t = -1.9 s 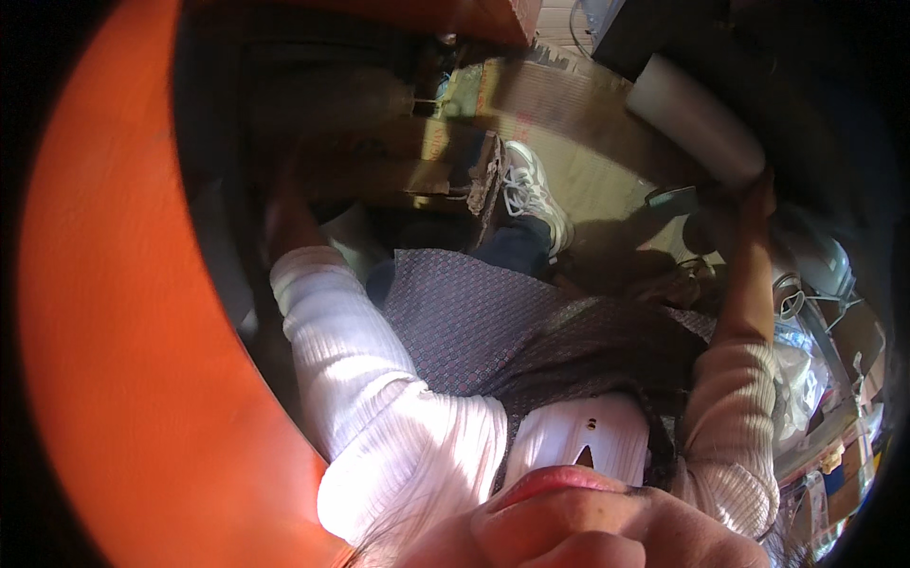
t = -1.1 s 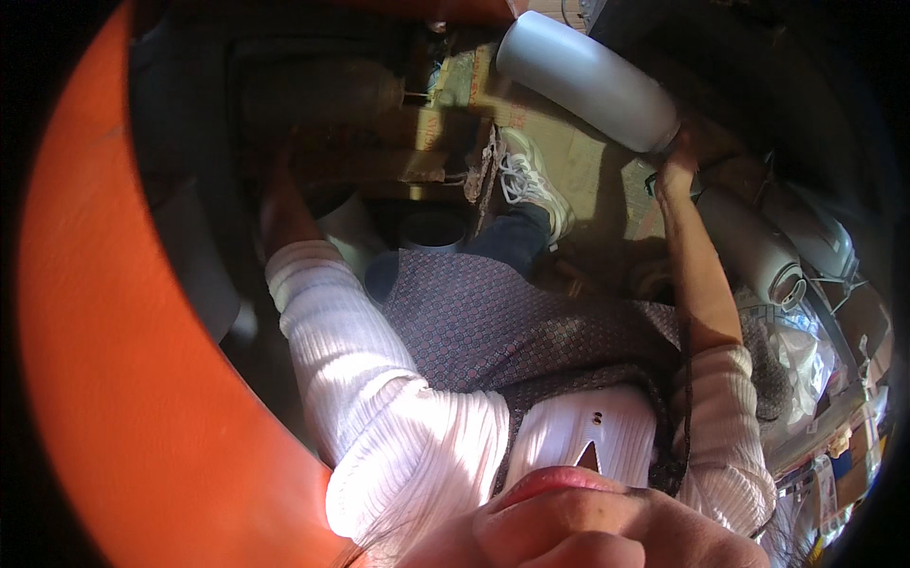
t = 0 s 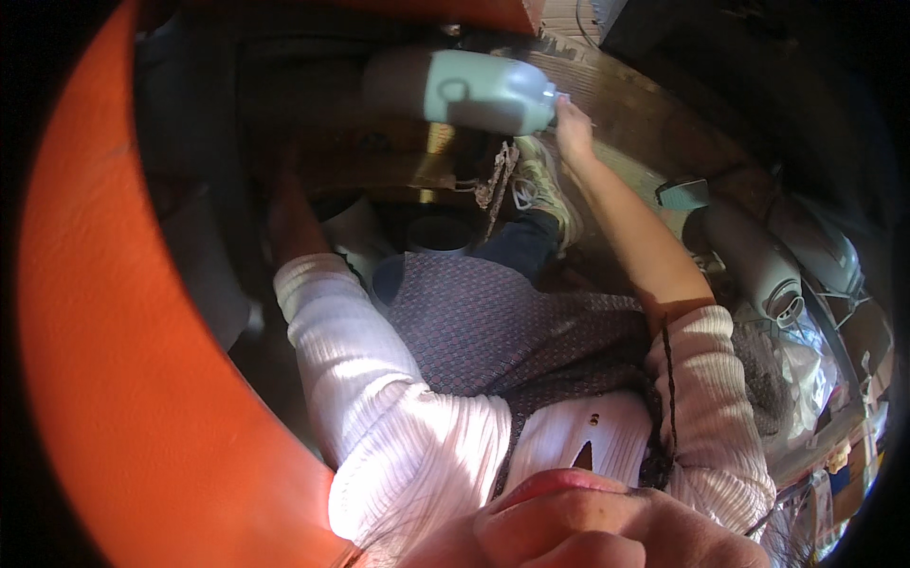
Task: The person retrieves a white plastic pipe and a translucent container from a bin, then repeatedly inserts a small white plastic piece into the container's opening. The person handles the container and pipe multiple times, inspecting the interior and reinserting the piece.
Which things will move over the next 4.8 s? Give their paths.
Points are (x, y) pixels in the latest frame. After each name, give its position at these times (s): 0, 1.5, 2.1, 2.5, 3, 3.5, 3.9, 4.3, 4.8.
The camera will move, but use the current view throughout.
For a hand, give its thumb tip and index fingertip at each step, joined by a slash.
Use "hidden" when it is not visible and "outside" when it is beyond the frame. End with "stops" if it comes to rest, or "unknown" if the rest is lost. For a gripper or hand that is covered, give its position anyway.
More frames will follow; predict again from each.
pale green-grey thermos shell: (462, 92) (576, 123) (754, 339) (635, 139) (619, 179) stops
white strip of labels: hidden hidden (765, 472) (765, 472) (765, 472) (765, 472) (758, 459) (749, 459) (774, 430)
blue utility knife: hidden hidden (805, 453) (805, 453) (805, 453) (805, 453) (804, 450) (807, 482) (790, 499)
left hand: (306, 127)/(265, 114) (418, 135)/(402, 122) (550, 242)/(545, 213) (557, 288)/(561, 272) (607, 316)/(610, 287) (719, 412)/(736, 396) (741, 465)/(743, 432) (719, 457)/(727, 440) (707, 448)/(719, 439)
right hand: (557, 91)/(548, 97) (700, 166)/(678, 148) (763, 295)/(779, 283) (624, 146)/(624, 126) (741, 349)/(751, 328) (716, 494)/(721, 488) (799, 439)/(810, 449) (804, 452)/(817, 468) (793, 447)/(799, 446)

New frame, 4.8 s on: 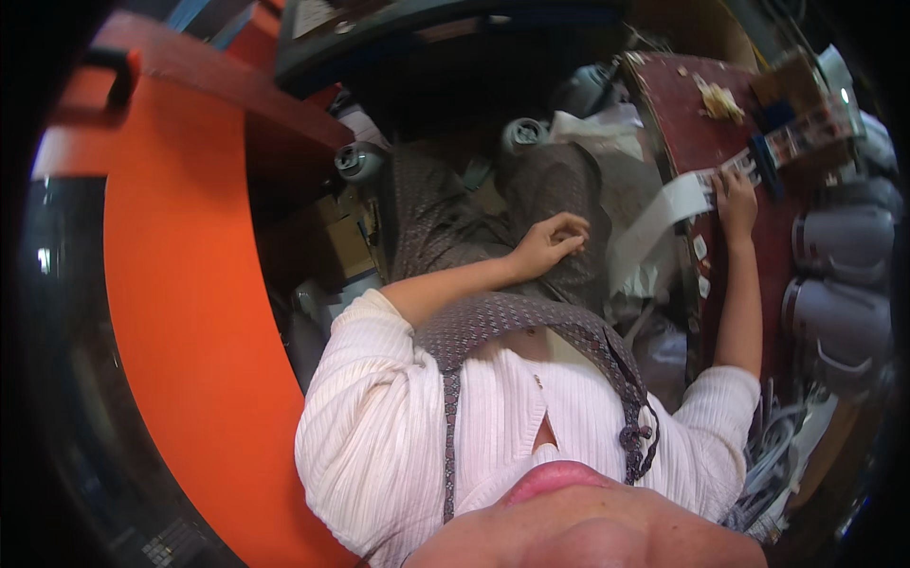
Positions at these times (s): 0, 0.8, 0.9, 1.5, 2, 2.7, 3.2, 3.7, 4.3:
grey thermos shell: (523, 138) (523, 138) (523, 138) (549, 172) (464, 161) (372, 186) hidden hidden (349, 192)
grey thermos shell with handle: hidden hidden hidden hidden hidden hidden (348, 368) (300, 257) (481, 241)
white strip of labels: (685, 196) (699, 230) (700, 228) (716, 250) stops
small clear printed sticker: hidden (729, 202) (729, 203) (564, 245) (542, 249) (509, 257) (559, 240) hidden hidden
left hand: (578, 240)/(585, 226) (503, 205)/(506, 202) (504, 200)/(506, 196) (545, 180)/(546, 169) (426, 112)/(416, 116) (368, 192)/(365, 190) (367, 305)/(354, 307) (349, 283)/(309, 303) (462, 167)/(444, 172)
right hand: (715, 175)/(721, 168) (724, 197)/(728, 194) (729, 201)/(732, 196) (590, 253)/(589, 246) (566, 250)/(567, 245) (531, 249)/(529, 246) (575, 236)/(577, 232) (435, 212)/(420, 183) (505, 148)/(518, 102)

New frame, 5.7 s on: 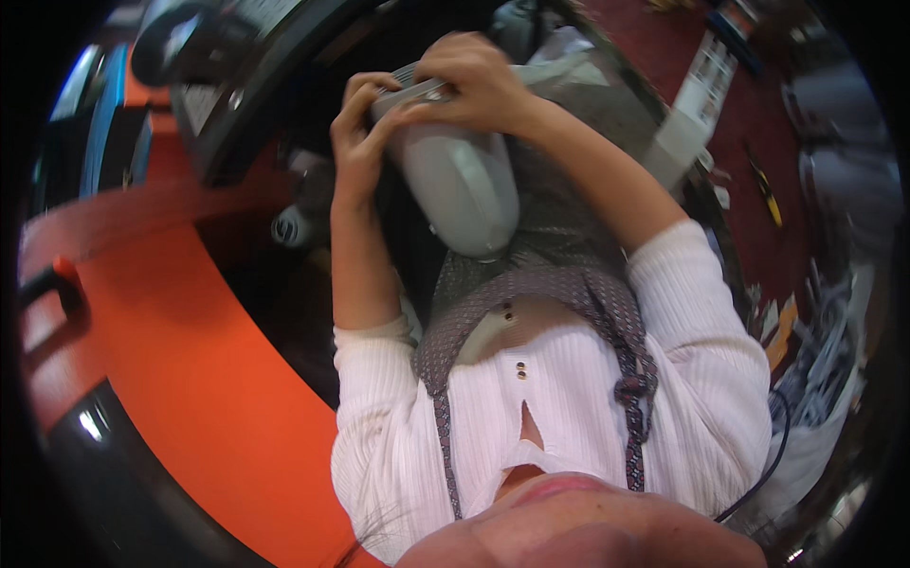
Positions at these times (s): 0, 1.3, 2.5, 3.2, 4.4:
grey thermos shell with handle: (455, 168) (439, 152) (551, 185) (429, 155) (495, 170)
yellow-handled cutting pliers: (765, 192) (627, 110) (628, 191) (720, 139) (736, 159)
left hand: (396, 119)/(384, 107) (464, 180)/(390, 58) (583, 235)/(610, 145) (285, 143)/(313, 123) (493, 183)/(471, 185)
right hand: (423, 71)/(439, 55) (634, 116)/(607, 105) (640, 205)/(655, 197) (710, 130)/(717, 117) (614, 159)/(612, 156)

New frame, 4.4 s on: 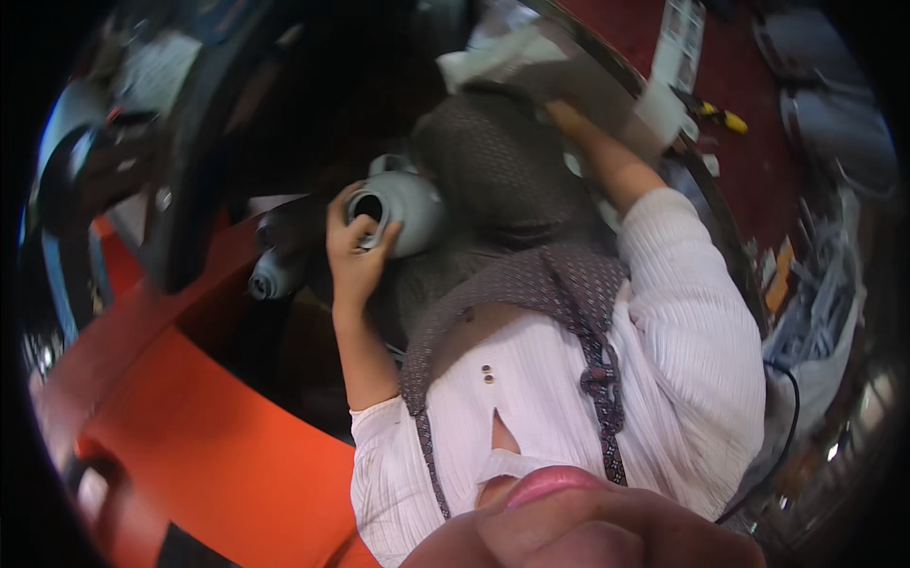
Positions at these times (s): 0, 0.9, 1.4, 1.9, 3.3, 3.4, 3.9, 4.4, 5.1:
grey thermos shell with handle: (395, 210) (385, 301) (384, 279) (406, 295) (441, 288) (439, 281) (446, 269) (447, 274) (436, 294)
small white plastic ring: hidden (496, 145) (387, 253) (428, 253) (487, 276) (485, 267) (485, 248) (455, 251) (443, 283)
left hand: (398, 226)/(373, 239) (431, 326)/(364, 260) (439, 273)/(265, 210) (462, 285)/(295, 236) (512, 285)/(462, 258) (512, 280)/(460, 246) (518, 269)/(448, 218) (500, 266)/(395, 220) (475, 305)/(392, 233)
right hand: (548, 117)/(546, 112) (496, 161)/(497, 141) (439, 262)/(414, 274) (490, 260)/(478, 259) (527, 291)/(521, 289) (530, 282)/(518, 279) (527, 266)/(511, 265) (527, 276)/(495, 264) (493, 294)/(486, 293)

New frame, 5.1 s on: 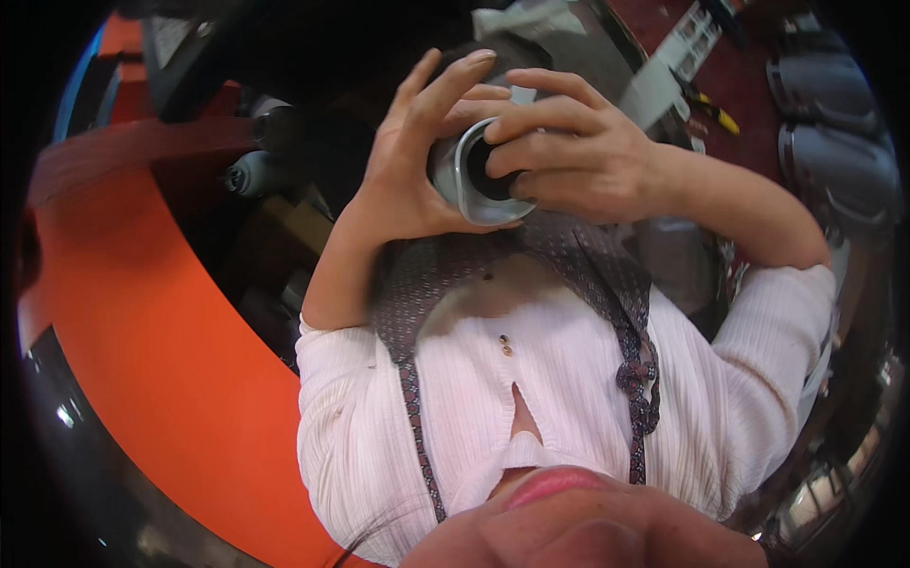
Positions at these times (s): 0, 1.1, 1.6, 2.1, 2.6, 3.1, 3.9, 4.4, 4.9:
grey thermos shell with handle: (481, 168) (466, 38) outside hidden hidden hidden hidden (162, 2) (141, 12)
grey thermos shell with handle: hidden hidden hidden hidden (118, 47) (140, 15) hidden (56, 225) (124, 277)
left hand: (512, 205)/(481, 49) (351, 97)/(387, 27) (410, 87)/(443, 10) unknown
right hand: (539, 187)/(533, 181) outside (515, 49)/outside unknown

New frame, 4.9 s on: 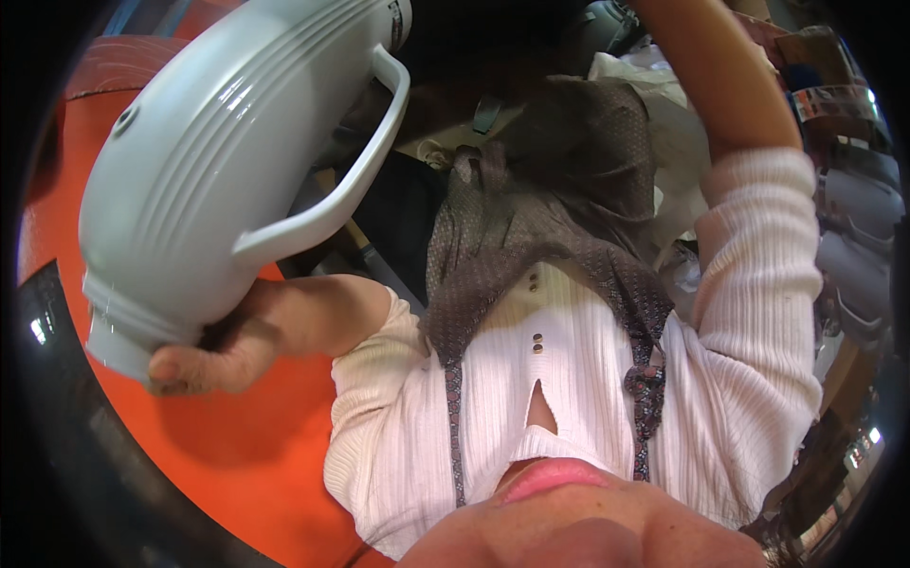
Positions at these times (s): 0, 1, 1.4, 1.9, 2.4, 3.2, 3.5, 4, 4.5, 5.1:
grey thermos shell with handle: (227, 170) (440, 94) (498, 131) (464, 162) (461, 176) (536, 167) (564, 183) (550, 117) (555, 106) (527, 93)
left hand: (147, 339)/(159, 314) (268, 173)/(276, 149) (395, 218)/(376, 182) (369, 257)/(349, 222) (362, 221)/(354, 196) (504, 35)/(505, 35) (525, 46)/(519, 24) (351, 29)/(404, 14) (443, 4)/(472, 13) (431, 30)/(454, 31)

